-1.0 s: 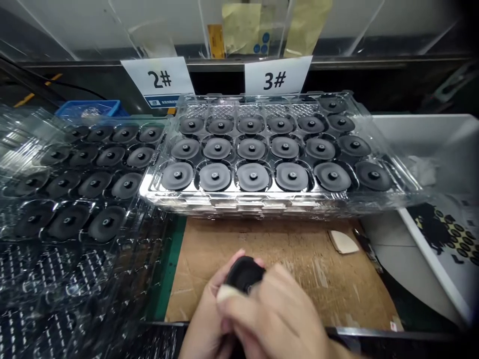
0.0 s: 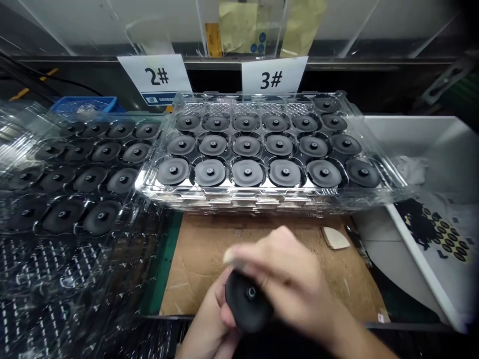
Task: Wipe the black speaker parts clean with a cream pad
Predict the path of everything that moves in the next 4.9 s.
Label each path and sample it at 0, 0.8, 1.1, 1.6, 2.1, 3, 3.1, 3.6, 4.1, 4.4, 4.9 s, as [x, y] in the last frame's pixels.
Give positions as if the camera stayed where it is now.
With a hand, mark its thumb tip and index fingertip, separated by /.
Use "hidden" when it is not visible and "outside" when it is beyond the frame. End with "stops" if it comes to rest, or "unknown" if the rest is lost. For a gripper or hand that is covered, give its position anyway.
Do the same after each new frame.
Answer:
black speaker part: hidden [230, 276] [238, 272] [244, 295] [240, 294] [230, 292] [231, 293] [232, 285] [224, 262] [233, 277] [228, 290]
cream wedge-shaped pad: [231, 257] [270, 253] [263, 279] [229, 268] [226, 318] [246, 293] [245, 320] [245, 304] [253, 293] [241, 286] [273, 312]
right hand: [254, 267]/[238, 261] [274, 259]/[268, 245] [271, 275]/[262, 270] [247, 291]/[228, 282] [241, 312]/[222, 305] [263, 307]/[247, 292] [261, 312]/[245, 302] [264, 300]/[247, 294] [259, 284]/[251, 282] [267, 294]/[251, 278] [274, 314]/[259, 315]

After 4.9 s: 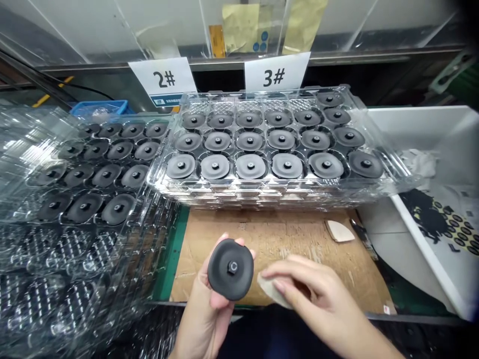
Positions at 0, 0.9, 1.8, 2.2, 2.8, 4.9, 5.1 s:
black speaker part: [231, 269] [237, 281] [239, 282] [238, 276] [244, 300] [238, 325] [234, 325]
cream wedge-shaped pad: [272, 289] [272, 288] [238, 265] [223, 297] [265, 265] [215, 325] [255, 316]
left hand: [228, 289]/[225, 241] [226, 300]/[229, 248] [238, 284]/[233, 244] [248, 296]/[247, 266] [225, 318]/[242, 267] [228, 351]/[232, 278] [222, 353]/[228, 275]
right hand: [273, 292]/[259, 292] [275, 291]/[257, 282] [265, 293]/[243, 275] [252, 310]/[227, 302] [272, 258]/[262, 247] [262, 349]/[233, 345] [289, 323]/[257, 323]

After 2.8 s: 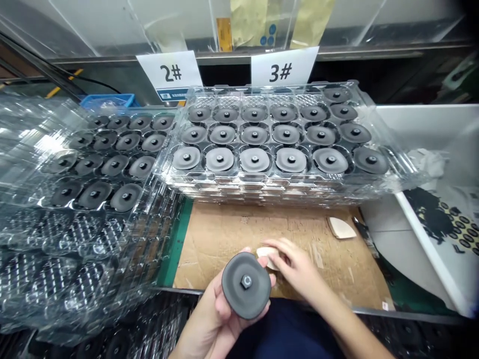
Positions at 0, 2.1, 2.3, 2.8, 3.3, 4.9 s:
black speaker part: [246, 284] [241, 305] [237, 304] [249, 278] [244, 300] [284, 336]
cream wedge-shaped pad: [266, 256] [220, 301] [258, 296] [274, 274] [256, 333] [278, 278]
left hand: [229, 298]/[245, 255] [231, 325]/[236, 264] [226, 325]/[232, 260] [242, 288]/[240, 247] [243, 301]/[243, 261] [284, 357]/[272, 309]
right hand: [274, 250]/[264, 240] [264, 322]/[236, 318] [289, 304]/[260, 301] [292, 289]/[274, 254] [270, 330]/[245, 325] [304, 346]/[288, 328]

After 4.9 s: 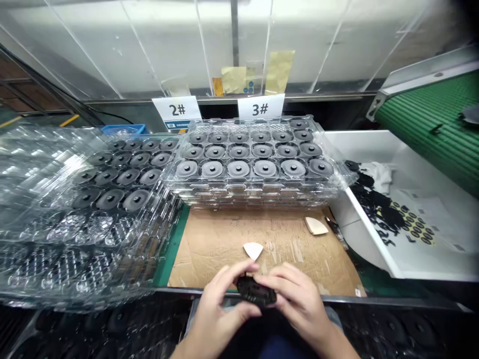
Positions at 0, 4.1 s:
black speaker part: [256, 291] [277, 124]
left hand: [255, 305]/[248, 272] [238, 269]/[231, 238]
right hand: [270, 295]/[261, 288] [266, 255]/[250, 247]

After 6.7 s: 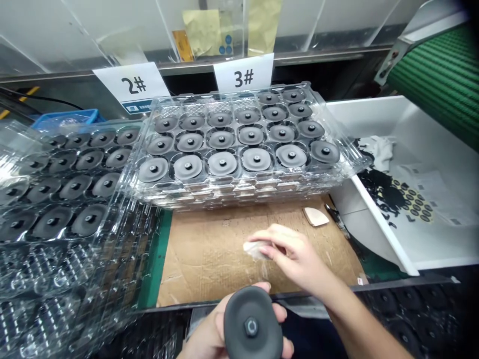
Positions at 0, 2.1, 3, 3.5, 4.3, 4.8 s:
black speaker part: [252, 325] hidden [224, 263] [224, 271] [223, 285] [216, 278]
cream wedge-shaped pad: [255, 249] [240, 244] [200, 281] [241, 257] [263, 299] [273, 297]
right hand: [260, 255]/[246, 253] [251, 261]/[235, 261] [226, 302]/[207, 291] [262, 261]/[241, 261] [268, 311]/[243, 304] [281, 290]/[268, 284]

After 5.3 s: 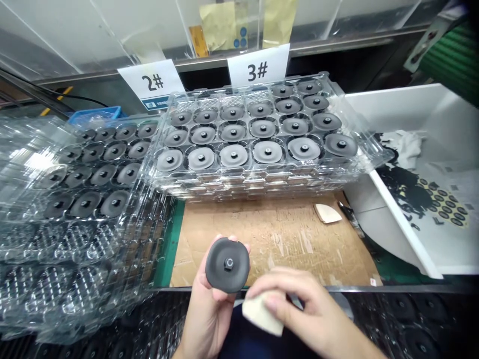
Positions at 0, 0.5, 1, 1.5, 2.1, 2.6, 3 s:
black speaker part: [228, 265] [232, 269] [235, 273] [239, 276] hidden hidden hidden
cream wedge-shaped pad: [263, 313] [220, 260] [214, 316] [262, 241] [229, 294] [220, 280] [196, 313]
left hand: [232, 280]/[220, 239] [235, 284]/[236, 258] unknown
right hand: [264, 302]/[250, 305] [237, 281]/[218, 267] [245, 290]/[221, 298] [264, 241]/[251, 236] [259, 291]/[235, 287] [225, 308]/[213, 307] [218, 288]/[201, 294]

